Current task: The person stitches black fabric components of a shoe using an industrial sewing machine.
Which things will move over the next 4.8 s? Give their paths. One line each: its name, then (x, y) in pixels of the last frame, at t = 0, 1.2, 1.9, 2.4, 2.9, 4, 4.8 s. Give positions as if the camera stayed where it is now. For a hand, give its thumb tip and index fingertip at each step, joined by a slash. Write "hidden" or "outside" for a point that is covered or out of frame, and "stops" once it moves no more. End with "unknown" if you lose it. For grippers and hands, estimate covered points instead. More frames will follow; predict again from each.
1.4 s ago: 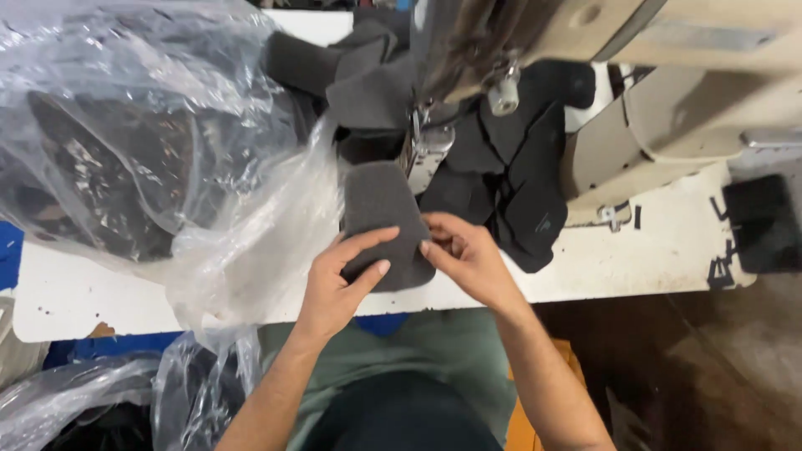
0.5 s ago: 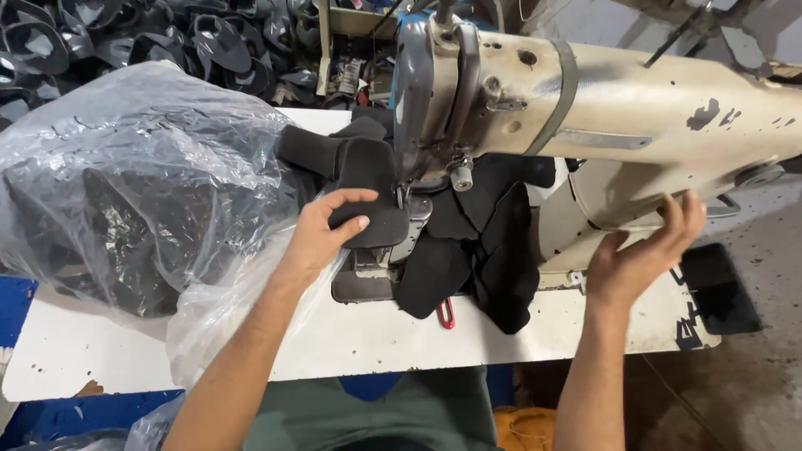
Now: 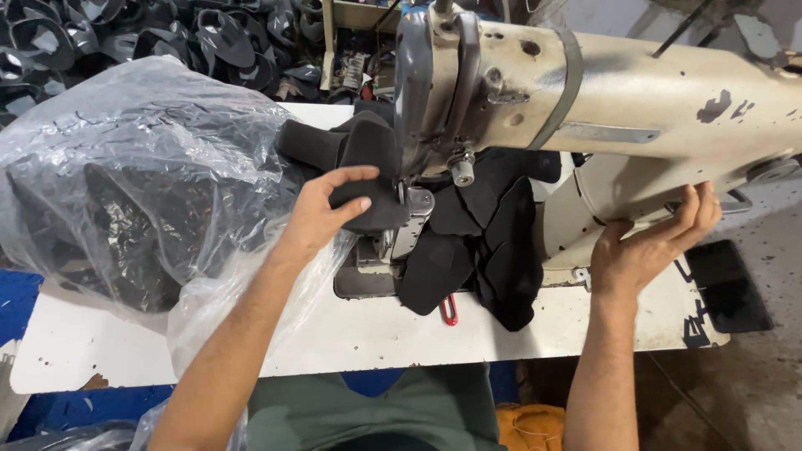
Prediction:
dark grey layered shoe tongue: (372, 175) (349, 194) (351, 200) (350, 200) (348, 202) (375, 210) (375, 178)
left hand: (367, 205)/(374, 172) (370, 229)/(366, 191) (364, 239)/(365, 199) (387, 227)/(370, 189) (387, 240)/(358, 197) (420, 281)/(390, 233) (356, 328)/(343, 296)
right hand: (633, 223)/(689, 190) (629, 222)/(682, 198) (628, 211)/(700, 190) (640, 228)/(698, 188) (644, 232)/(696, 193) (648, 235)/(704, 196) (528, 222)/(514, 191)

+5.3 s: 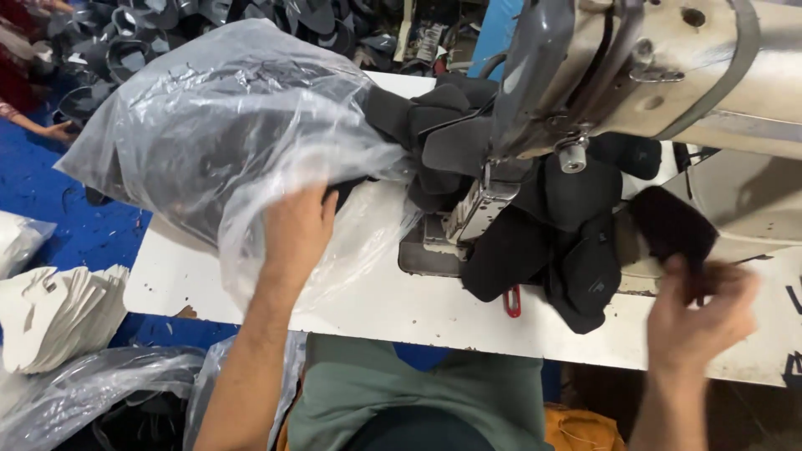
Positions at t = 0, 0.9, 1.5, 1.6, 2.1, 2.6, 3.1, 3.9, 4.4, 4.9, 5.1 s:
black shoe tongue piece with logo: (672, 225) (453, 293) (451, 291) (452, 290) (457, 295) (467, 310) hidden hidden hidden hidden hidden
light grey fabric lining piece: hidden hidden hidden hidden (395, 260) (436, 300) (441, 298) (443, 214) (438, 179) (447, 171) (445, 157)
left hand: (334, 194)/(328, 165) (328, 221)/(330, 202) (347, 247)/(347, 237) (347, 244)/(349, 238) (366, 261)/(367, 245) (434, 308)/(429, 284) (440, 307)/(431, 282) (452, 255)/(450, 212) (430, 216)/(439, 192) (444, 211)/(449, 180) (444, 198)/(447, 165)
right hand: (657, 260)/(677, 264) (469, 308)/(479, 310) (469, 309)/(480, 311) (470, 308)/(482, 311) (478, 311)/(482, 296) (471, 316)/(463, 298) (469, 313)/(462, 299) (489, 230)/(508, 182) (612, 227)/(642, 185) (746, 234)/outside (750, 248)/outside

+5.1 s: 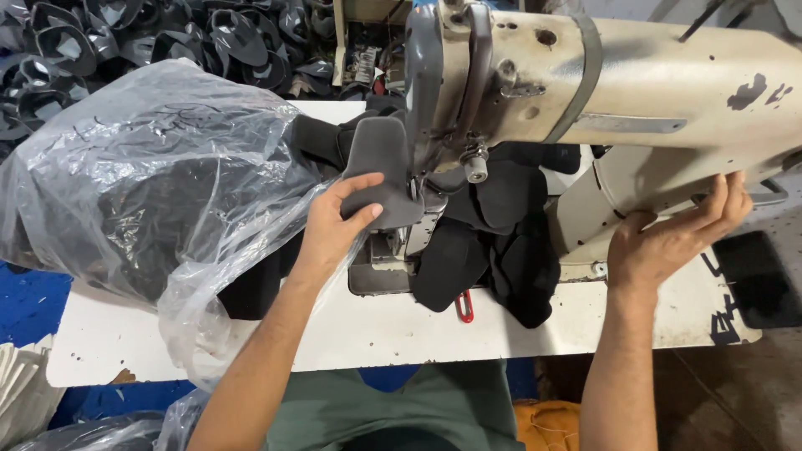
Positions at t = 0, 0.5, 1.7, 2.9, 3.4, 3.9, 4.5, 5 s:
light grey fabric lining piece: (381, 173) (358, 178) (362, 198) (382, 201) (372, 174) stops
black shoe tongue piece with logo: hidden hidden hidden hidden hidden (569, 209) (411, 315) (402, 331)
dark grey fabric lining piece: hidden hidden hidden hidden hidden hidden (286, 271) (376, 303)
left hand: (380, 212)/(379, 181) (374, 221)/(368, 194) (401, 227)/(380, 191) (433, 274)/(388, 220) (390, 300)/(372, 266) (293, 293)/(278, 268) (281, 291)/(279, 284) (372, 333)/(368, 311)
right hand: (655, 224)/(716, 182) (660, 229)/(717, 181) (660, 232)/(718, 183) (639, 218)/(693, 189) (538, 217)/(559, 189) (602, 227)/(610, 209) (445, 318)/(443, 303) (419, 328)/(415, 314)

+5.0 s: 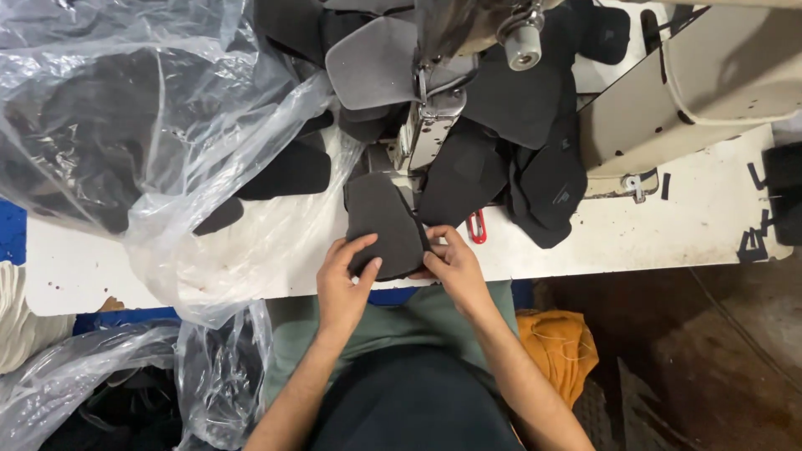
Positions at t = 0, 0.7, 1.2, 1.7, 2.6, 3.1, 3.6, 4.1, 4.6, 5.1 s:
dark grey fabric lining piece: (381, 225) (390, 229) (393, 225) (400, 112) (378, 92) (374, 55) (345, 92) (344, 108) (349, 81) (363, 152)
left hand: (378, 260)/(373, 237) (389, 264)/(383, 240) (387, 256)/(384, 222) (399, 165)/(391, 112) (369, 142)/(376, 95) (374, 111)/(378, 63) (372, 137)/(368, 90) (406, 147)/(389, 98) (404, 121)/(384, 78) (435, 214)/(385, 140)
right hand: (429, 252)/(425, 236) (422, 247)/(417, 233) (433, 241)/(425, 220) (444, 139)/(472, 70) (701, 145)/(794, 104) (729, 135)/outside (705, 129)/(798, 99) (730, 131)/outside (733, 136)/outside (706, 126)/outside

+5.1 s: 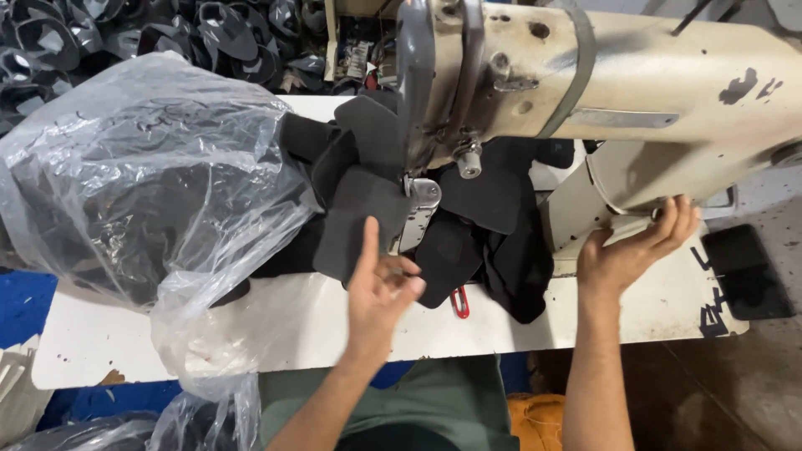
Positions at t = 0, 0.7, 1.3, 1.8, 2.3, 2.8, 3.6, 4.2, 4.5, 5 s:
dark grey fabric lining piece: (361, 225) (381, 216) (370, 163) (369, 172) (369, 172) (369, 172) (369, 172) (369, 172) (369, 172) hidden
black shoe tongue piece with logo: (485, 194) (485, 194) (485, 194) (492, 195) (440, 274) (392, 304) (415, 314) hidden hidden hidden
dark grey fabric lining piece: hidden hidden hidden (301, 243) (297, 244) (308, 263) (390, 305) (399, 300) (387, 256) (378, 195)
left hand: (418, 279)/(378, 222) (450, 283)/(396, 219) (369, 200)/(345, 162) (324, 291)/(317, 266) (283, 267)/(275, 249) (298, 284)/(295, 270) (375, 334)/(377, 320) (383, 333)/(380, 308) (390, 302)/(394, 269) (370, 233)/(375, 194)
right hand: (630, 210)/(684, 194) (645, 223)/(708, 175) (616, 216)/(659, 184) (497, 228)/(501, 211) (489, 288)/(490, 282) (423, 314)/(419, 306) (426, 317)/(416, 304) (424, 311)/(421, 298) (422, 267)/(419, 245) (423, 208)/(448, 169)

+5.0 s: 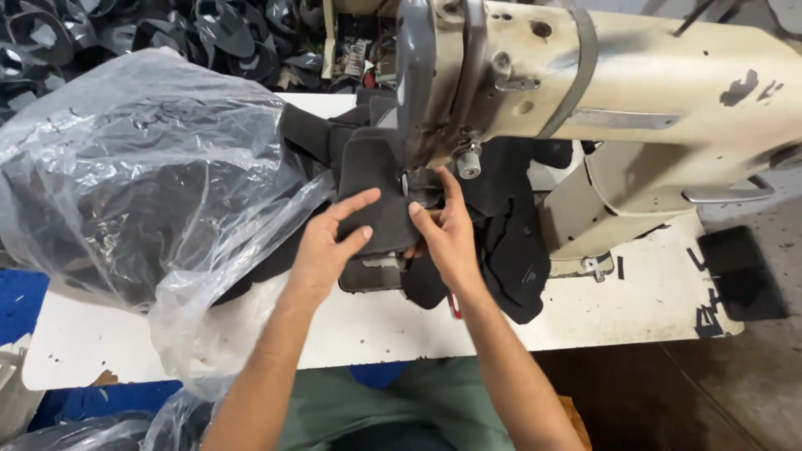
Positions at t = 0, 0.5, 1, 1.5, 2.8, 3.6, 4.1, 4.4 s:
dark grey fabric lining piece: (377, 194) (373, 176) (369, 162) (343, 194) (365, 228) (374, 200) (371, 177) (371, 177)
left hand: (369, 232)/(375, 193) (362, 210)/(371, 178) (362, 199)/(371, 167) (365, 233)/(357, 203) (427, 293)/(380, 227) (427, 270)/(380, 214) (370, 283)/(347, 247) (333, 299)/(333, 278)
right hand: (423, 207)/(448, 168) (638, 209)/(679, 198) (647, 223)/(702, 178) (633, 218)/(690, 187) (633, 204)/(704, 176) (629, 213)/(682, 192) (524, 196)/(537, 166) (483, 188)/(493, 174)

